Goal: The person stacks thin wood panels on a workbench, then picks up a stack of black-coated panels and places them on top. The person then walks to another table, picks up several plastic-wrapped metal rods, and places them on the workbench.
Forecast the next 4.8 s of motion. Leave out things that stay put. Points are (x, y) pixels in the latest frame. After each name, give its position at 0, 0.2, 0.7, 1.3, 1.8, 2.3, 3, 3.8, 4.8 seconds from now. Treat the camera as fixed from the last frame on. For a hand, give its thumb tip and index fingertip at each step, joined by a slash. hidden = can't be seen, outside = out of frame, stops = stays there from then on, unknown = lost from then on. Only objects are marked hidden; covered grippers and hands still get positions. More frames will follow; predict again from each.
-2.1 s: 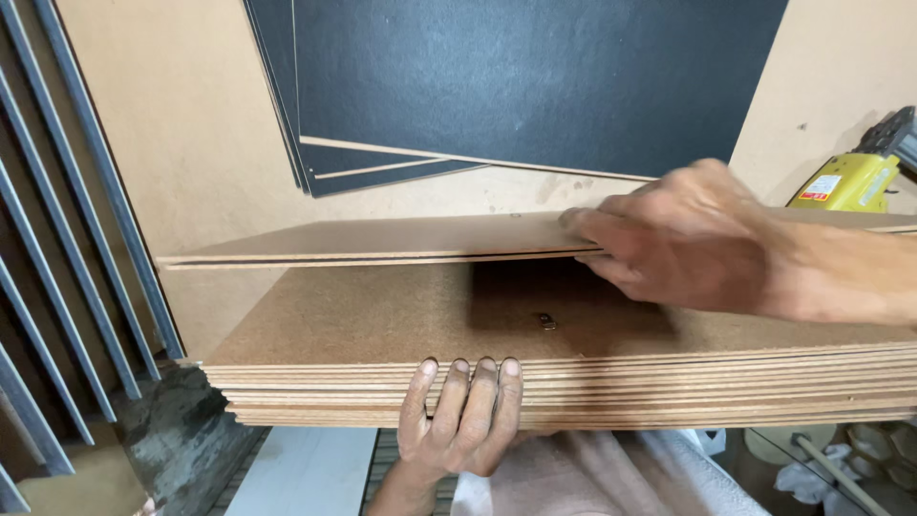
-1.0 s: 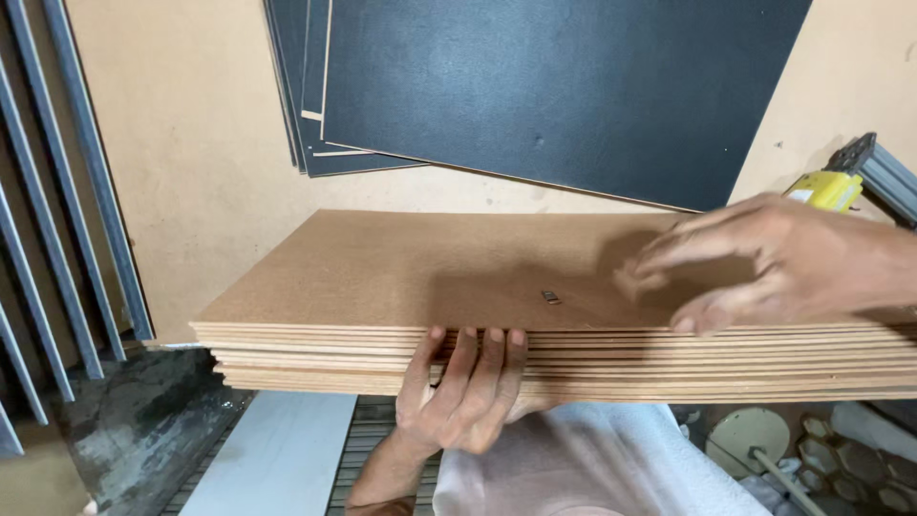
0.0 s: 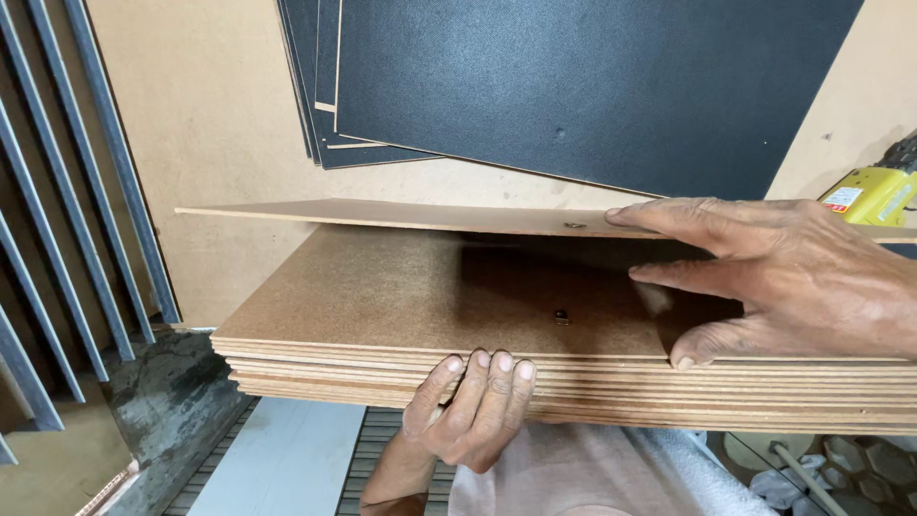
stack of brown-backed wood panels: (559, 337) (560, 363) (554, 336) (550, 312) (551, 311) (552, 324) (552, 333) (573, 307) (562, 363)
pair of thin black-faced panels: (545, 221) (544, 224) (532, 220) (560, 98) (560, 98) (560, 98) (560, 98) hidden hidden
pair of thin black-faced panels: hidden hidden hidden hidden (551, 283) (537, 198) (538, 225) (593, 43) (536, 106)
left hand: (518, 383)/(529, 363) (517, 384)/(529, 362) (515, 386)/(527, 369) (510, 387)/(526, 358) (519, 387)/(529, 358) (516, 382)/(529, 367) (511, 371)/(523, 364) (527, 347)/(534, 331) (529, 389)/(531, 373)
right hand: (694, 358)/(650, 281) (695, 346)/(639, 274) (683, 329)/(637, 248) (628, 235)/(590, 148) (664, 361)/(605, 297) (680, 332)/(625, 268) (679, 332)/(622, 272) (868, 57)/(832, 29) (689, 320)/(644, 283)

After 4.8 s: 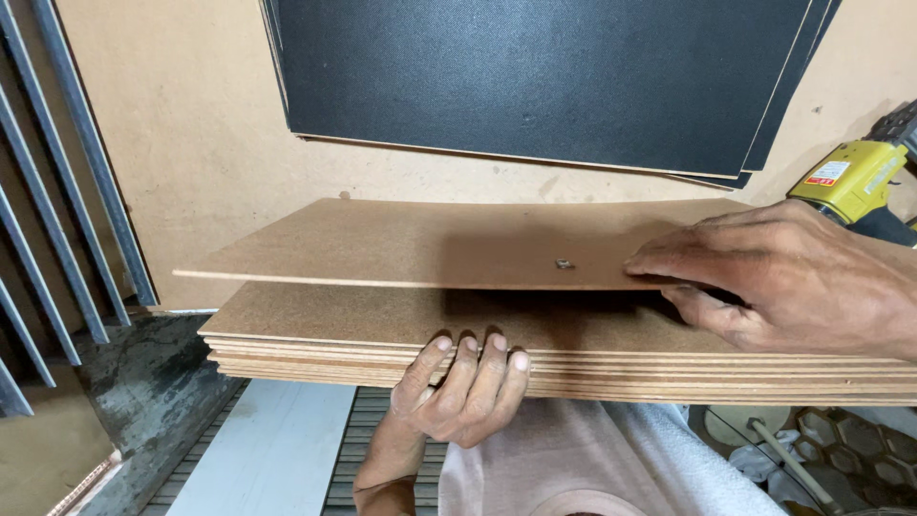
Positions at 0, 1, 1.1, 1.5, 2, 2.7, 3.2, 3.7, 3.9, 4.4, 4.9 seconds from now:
stack of brown-backed wood panels: (552, 344) (548, 360) (548, 357) (552, 305) (539, 311) (545, 362) (547, 360) (561, 369) (565, 368) (559, 377) (562, 327)
thin black-faced wood panel: (537, 247) (532, 250) (526, 243) (695, 71) (516, 78) (516, 78) (516, 78) hidden hidden hidden hidden
thin black-faced wood panel: hidden hidden hidden hidden (539, 282) (518, 220) (525, 227) (506, 60) (633, 35) (642, 69) (642, 69)
thin black-faced wood panel: hidden hidden hidden hidden hidden (529, 297) (535, 299) (548, 282) (549, 283) (541, 281) (549, 215)
left hand: (519, 370)/(521, 354) (508, 376)/(515, 369) (507, 372)/(515, 367) (516, 360)/(526, 350) (517, 371)/(525, 359) (517, 385)/(525, 361) (513, 380)/(519, 356) (512, 368)/(520, 345) (521, 367)/(522, 342) (511, 364)/(516, 351) (548, 396)/(518, 346)
right hand: (677, 300)/(634, 264) (612, 300)/(580, 251) (605, 289)/(574, 247) (704, 39)/outside unknown

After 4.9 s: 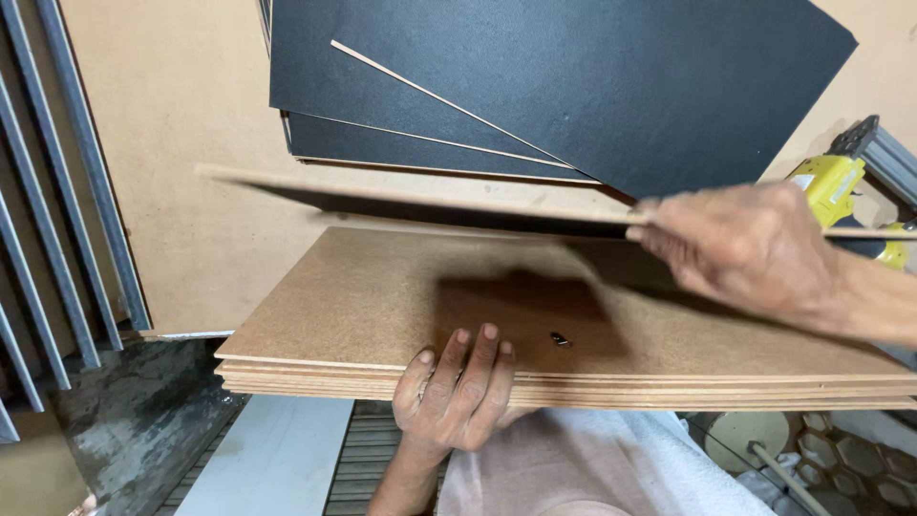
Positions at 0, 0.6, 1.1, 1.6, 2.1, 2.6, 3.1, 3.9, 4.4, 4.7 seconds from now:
stack of brown-backed wood panels: (552, 327) (547, 317) (534, 321) (535, 320) (537, 318) (540, 371) (530, 364) (531, 408) (532, 392) (534, 390)
thin black-faced wood panel: (530, 215) (550, 86) (508, 130) stops
small bunch of black-faced panels: hidden hidden hidden hidden hidden (533, 288) (523, 272) (528, 312) (528, 300) (531, 294)
left hand: (542, 396)/(509, 348) (519, 368)/(508, 339) (486, 367)/(504, 375) (507, 369)/(514, 365) (502, 368)/(503, 365) (490, 389)/(496, 390) (491, 401)/(494, 398) (495, 422)/(501, 413) (497, 405)/(505, 397) (498, 391)/(503, 385)
right hand: (646, 231)/(644, 225) (733, 32)/outside (634, 310)/(576, 253) (659, 335)/(623, 292) (653, 376)/(617, 308) (657, 357)/(619, 305) (657, 416)/(618, 329) (649, 439)/(614, 366) (672, 419)/(652, 379) (675, 392)/(667, 362)

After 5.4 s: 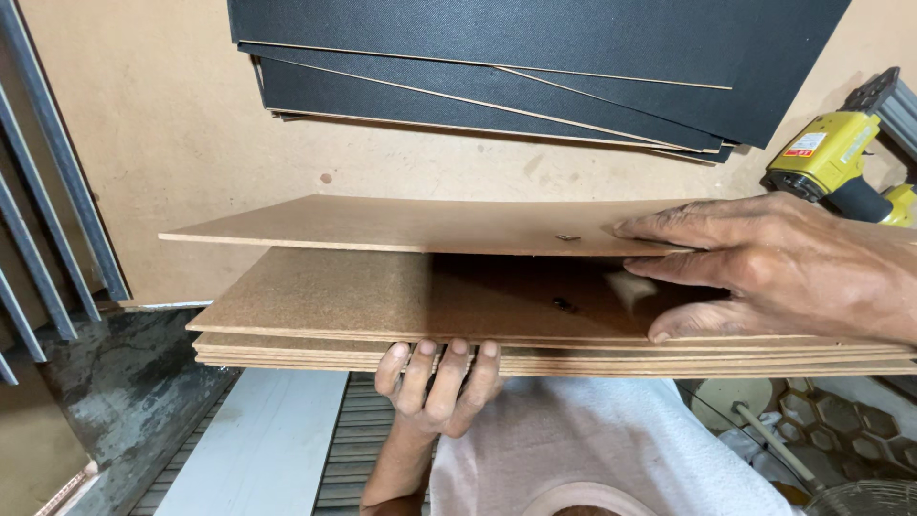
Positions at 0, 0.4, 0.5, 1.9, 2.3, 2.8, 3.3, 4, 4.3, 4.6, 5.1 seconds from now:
stack of brown-backed wood panels: (530, 347) (528, 357) (528, 358) (528, 349) (520, 333) (527, 360) (536, 340) (544, 307) (540, 295) (528, 297) (527, 304)
small bunch of black-faced panels: (523, 226) (521, 234) (522, 238) (516, 237) (510, 239) (505, 228) (517, 243) (521, 180) (512, 152) (499, 114) (499, 114)
left hand: (487, 364)/(493, 344) (491, 367)/(492, 349) (490, 369)/(490, 352) (501, 356)/(507, 349) (506, 362)/(515, 354) (516, 376)/(516, 367) (512, 370)/(517, 369) (529, 354)/(530, 348) (521, 354)/(527, 354) (515, 368)/(526, 360) (504, 372)/(510, 374)
right hand: (675, 342)/(641, 265) (658, 342)/(643, 278) (656, 340)/(644, 285) (652, 316)/(617, 265) (650, 366)/(606, 315) (655, 343)/(621, 284) (621, 299)/(595, 233) (647, 189)/(649, 158) unknown

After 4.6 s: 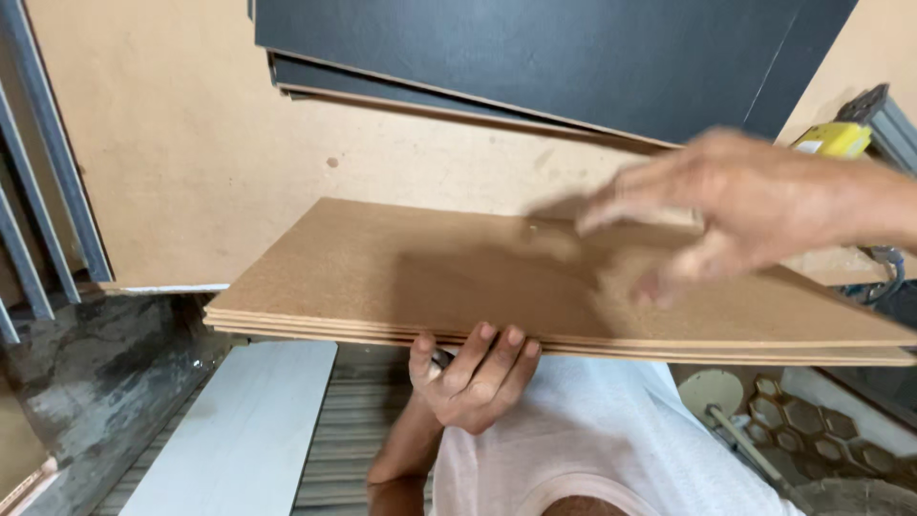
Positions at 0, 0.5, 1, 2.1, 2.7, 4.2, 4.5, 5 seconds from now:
stack of brown-backed wood panels: (537, 282) (535, 290) (534, 314) (524, 315) (520, 309) hidden hidden hidden
stack of black-coated panels: (537, 64) (537, 64) (537, 64) (537, 64) (537, 64) (537, 64) (537, 64) outside
left hand: (522, 355)/(535, 346) (509, 360)/(517, 360) (486, 362)/(515, 358) (513, 396)/(503, 384) (505, 375)/(500, 372) outside outside outside
right hand: (643, 281)/(579, 195) (654, 366)/(611, 295) (650, 336)/(612, 278) (664, 386)/(616, 281) (658, 329)/(617, 206) (444, 195)/(441, 180) (629, 223)/(616, 210) (571, 174)/(576, 184)

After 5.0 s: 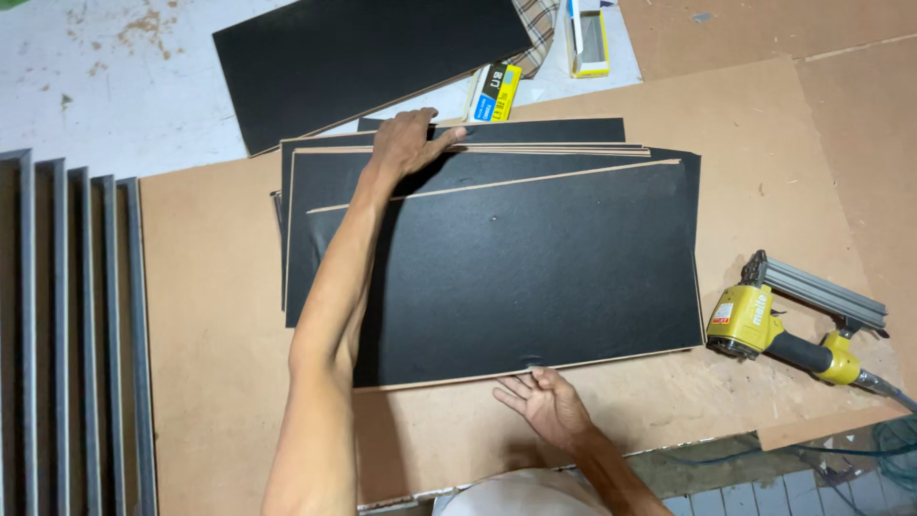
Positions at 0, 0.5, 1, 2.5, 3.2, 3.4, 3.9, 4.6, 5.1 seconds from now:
stack of black-coated panels: (494, 255) (497, 255) (495, 311) (397, 272) (381, 268) stops
narrow black panel: (370, 60) (370, 60) (370, 60) (370, 60) (344, 29) outside (614, 170) (747, 361) (563, 464)
left hand: (479, 134)/(436, 124) (493, 156)/(432, 171) (430, 239)/(382, 261) (483, 355)/(445, 355) (360, 436)/(393, 391) (346, 431)/(360, 382) (424, 464)/(402, 419) (532, 306)/(539, 258) (563, 411)/(594, 386)
right hand: (534, 368)/(542, 376) (529, 356)/(549, 367) (550, 360)/(548, 357) (485, 158)/(500, 115) (389, 18)/(399, 31) outside (694, 219)/(707, 217) (891, 344)/(901, 359) (716, 352)/(740, 312)

